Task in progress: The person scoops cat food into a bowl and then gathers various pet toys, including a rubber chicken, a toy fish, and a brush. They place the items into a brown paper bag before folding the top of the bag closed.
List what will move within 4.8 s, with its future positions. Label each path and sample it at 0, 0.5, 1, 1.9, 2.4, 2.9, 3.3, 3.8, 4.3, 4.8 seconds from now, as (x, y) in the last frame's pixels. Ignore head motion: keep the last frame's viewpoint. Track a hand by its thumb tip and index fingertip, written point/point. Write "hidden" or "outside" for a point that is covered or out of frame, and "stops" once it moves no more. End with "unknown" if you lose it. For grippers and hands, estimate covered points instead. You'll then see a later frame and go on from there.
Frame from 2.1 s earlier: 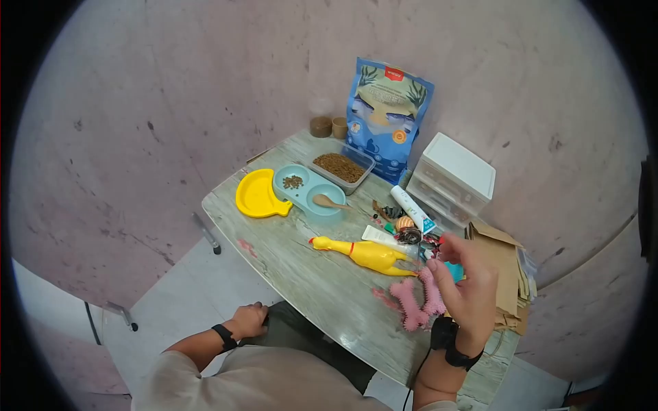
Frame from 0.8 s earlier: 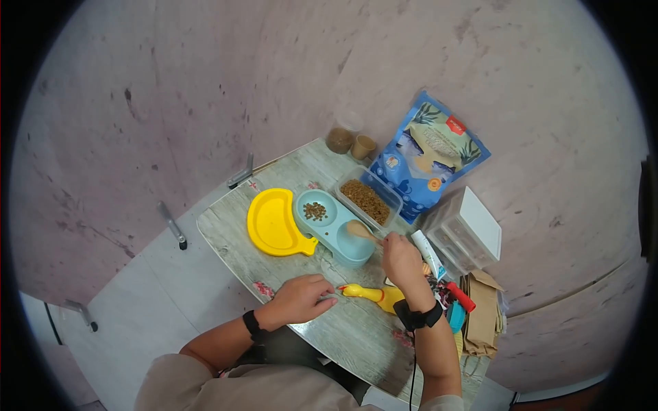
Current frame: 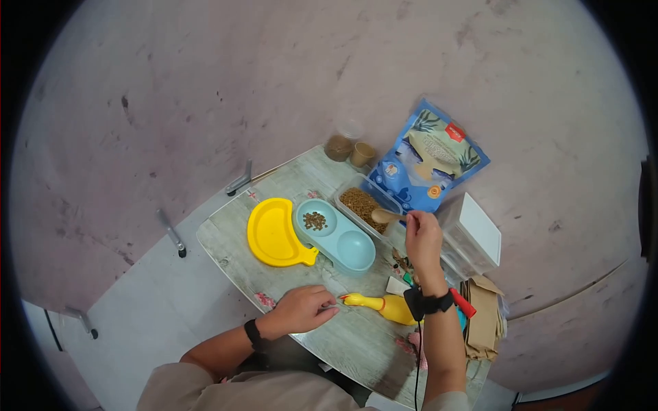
wooden spoon: (387, 216) (387, 221) (388, 223) (374, 246) (378, 202) (377, 217) (371, 208) (288, 230) (375, 205) (381, 218)
right hand: (411, 217)/(411, 215) (398, 217)/(399, 220) (403, 221)/(400, 226) (383, 250)/(381, 244) (387, 205)/(387, 202) (394, 214)/(390, 216) (395, 211)/(392, 212) (306, 225)/(305, 225) (394, 205)/(390, 206) (401, 222)/(403, 223)

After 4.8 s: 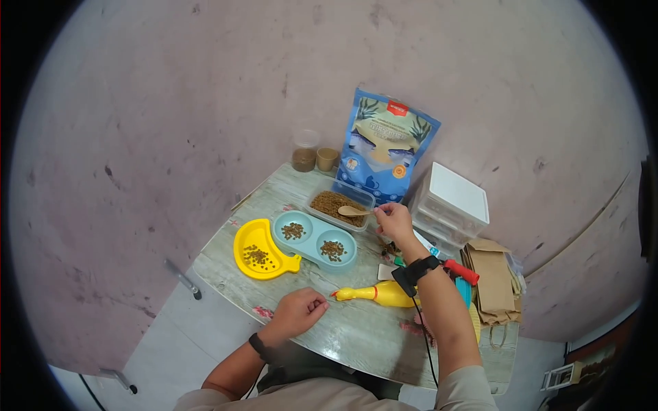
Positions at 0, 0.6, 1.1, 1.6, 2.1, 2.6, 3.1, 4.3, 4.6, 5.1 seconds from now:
white and blue tube: (428, 245) (428, 245) (428, 245) (424, 243) (409, 258) (409, 256) (402, 258) (431, 238) (432, 241) (465, 243)
red-handled brush: (460, 271) (460, 271) (460, 271) (459, 269) (463, 280) (491, 280) (465, 277) stops
left hand: (326, 307)/(322, 305) (340, 303)/(338, 290) (370, 315)/(370, 302) (420, 263)/(427, 250) (408, 270)/(422, 262) (411, 267)/(421, 258) (409, 269)/(416, 259) (427, 254)/(436, 239) (440, 225)/(443, 229) (436, 220)/(439, 238)
right hand: (375, 209)/(378, 210) (435, 293)/(437, 282) (445, 343)/(450, 331) (468, 277)/(472, 269) (471, 288)/(472, 281) (497, 291)/(501, 281) (464, 245)/(463, 237) (439, 263)/(444, 246) (430, 266)/(431, 254) (474, 251)/(475, 238)

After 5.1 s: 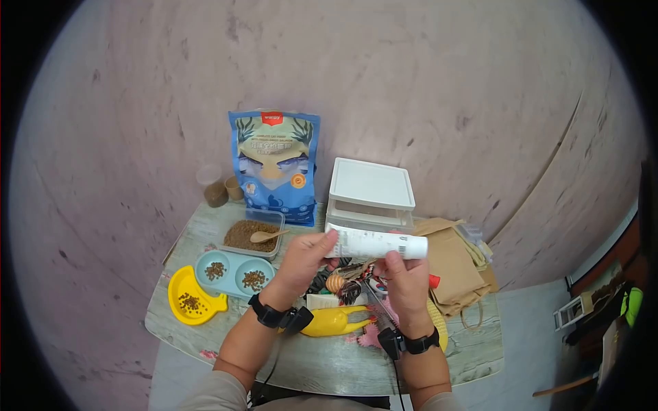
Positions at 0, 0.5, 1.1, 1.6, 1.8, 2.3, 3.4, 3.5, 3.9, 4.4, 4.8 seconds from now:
white and blue tube: (374, 244) (382, 213) (362, 206) (366, 214) (369, 224) stops
cream tube: (324, 301) (324, 301) (324, 301) (324, 301) hidden hidden (343, 258) (348, 258) (369, 266) (368, 220) (367, 211)
left hand: (327, 230)/(341, 247) (332, 251)/(322, 245) (331, 258)/(320, 251) (331, 280)/(324, 273) (333, 297)/(329, 291) (327, 297)/(331, 295) (331, 270)/(337, 252) (336, 272)/(342, 254) (364, 283)/(365, 268) (329, 232)/(340, 230) (337, 244)/(336, 237)
right hand: (383, 253)/(385, 235) (381, 221)/(378, 202) (371, 217)/(367, 208) (379, 222)/(384, 219) (379, 234)/(385, 229) (393, 259)/(397, 251) (386, 254)/(394, 230) (379, 265)/(389, 238) (369, 269)/(375, 254) (360, 244)/(364, 227) (383, 222)/(387, 217)

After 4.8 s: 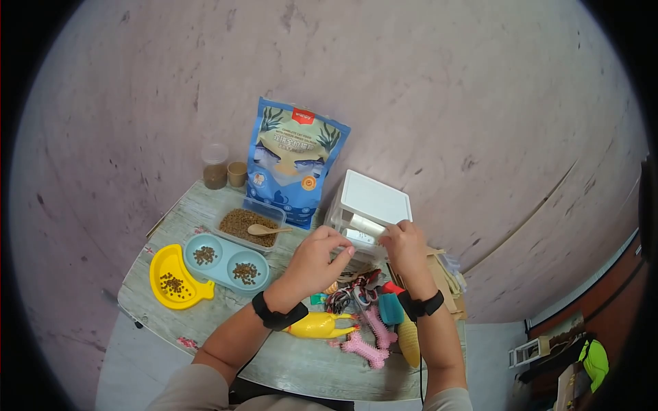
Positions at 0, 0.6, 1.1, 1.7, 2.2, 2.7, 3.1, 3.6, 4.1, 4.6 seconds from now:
blue treat sachet: hidden hidden hidden hidden (360, 300) (360, 300) (353, 300) (348, 299) (371, 268) (371, 268)
red, black and white rope toy: (350, 294) (350, 294) (350, 294) (359, 291) (360, 292) (358, 288) (351, 276) (341, 283) stops
left hand: (349, 252)/(348, 245) (346, 246)/(346, 245) (348, 262)/(341, 258) (342, 320)/(341, 302) (340, 318)/(336, 305) (337, 313)/(336, 310) (328, 299)/(332, 291) (335, 306)/(335, 301) (375, 261)/(373, 268) (361, 257)/(359, 258)
right hand: (385, 239)/(389, 235) (377, 250)/(382, 249) (362, 301)/(365, 288) (367, 315)/(371, 308) (371, 331)/(373, 320) (377, 327)/(374, 322) (377, 323)/(373, 319) (374, 330)/(374, 327) (373, 294)/(370, 295) (388, 282)/(391, 268)

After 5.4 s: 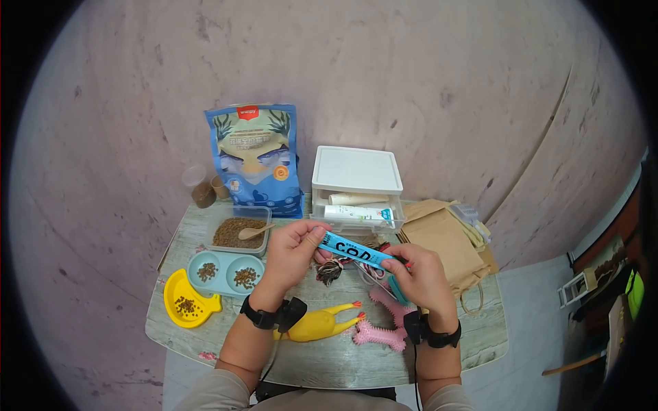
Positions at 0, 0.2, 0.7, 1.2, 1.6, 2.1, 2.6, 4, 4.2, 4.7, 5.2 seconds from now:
blue treat sachet: (356, 252) (359, 251) (337, 226) (344, 201) (338, 206) (348, 204) hidden hidden hidden hidden hidden
orange striped ball: (326, 258) (326, 258) (326, 258) (326, 258) (326, 258) (326, 258) (326, 258) (348, 244) (338, 249) (299, 225) (298, 223)
clear plastic drawer: (357, 215) (357, 215) (357, 215) (357, 215) (357, 215) (359, 211) (355, 199) stops
clear plastic drawer: hidden hidden hidden hidden hidden (298, 229) (298, 229) (298, 229) (298, 229) (343, 218) (347, 227)
left hand: (322, 229)/(329, 229) (325, 232)/(328, 233) (309, 216)/(318, 223) (303, 215)/(310, 221) (303, 215)/(309, 219) (307, 219)/(310, 221) (301, 216)/(306, 217) (327, 234)/(324, 232) (347, 256)/(338, 242) (312, 218)/(304, 228) (306, 219)/(304, 216)
right hand: (385, 261)/(386, 254) (390, 265)/(392, 254) (359, 237)/(354, 227) (363, 206)/(368, 209) (351, 215)/(355, 211) (351, 234)/(347, 227) (348, 222)/(344, 209) (340, 260)/(342, 233) (335, 269)/(337, 238) (356, 216)/(353, 219) (355, 237)/(352, 239)

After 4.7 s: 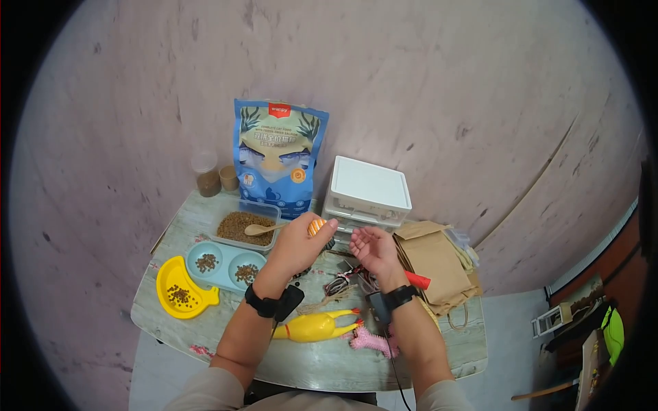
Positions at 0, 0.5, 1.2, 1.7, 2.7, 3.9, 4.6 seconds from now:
orange striped ball: (318, 228) (317, 226) (342, 239) (355, 246) (354, 246) (357, 239) (357, 239)
red, black and white rope toy: (342, 281) (342, 281) (342, 281) (342, 281) (342, 281) (339, 286) (349, 258)
left hand: (335, 223)/(321, 232) (329, 223)/(323, 220) (349, 231)/(354, 231) (357, 235)/(364, 237) (359, 244)/(359, 237) (343, 273)/(334, 258) (351, 269)/(348, 257)
right hand: (365, 227)/(361, 229) (363, 246)/(360, 249) (334, 274)/(352, 237) (352, 261)/(367, 237) (353, 262)/(364, 231) (353, 280)/(349, 275) (361, 261)/(360, 253)

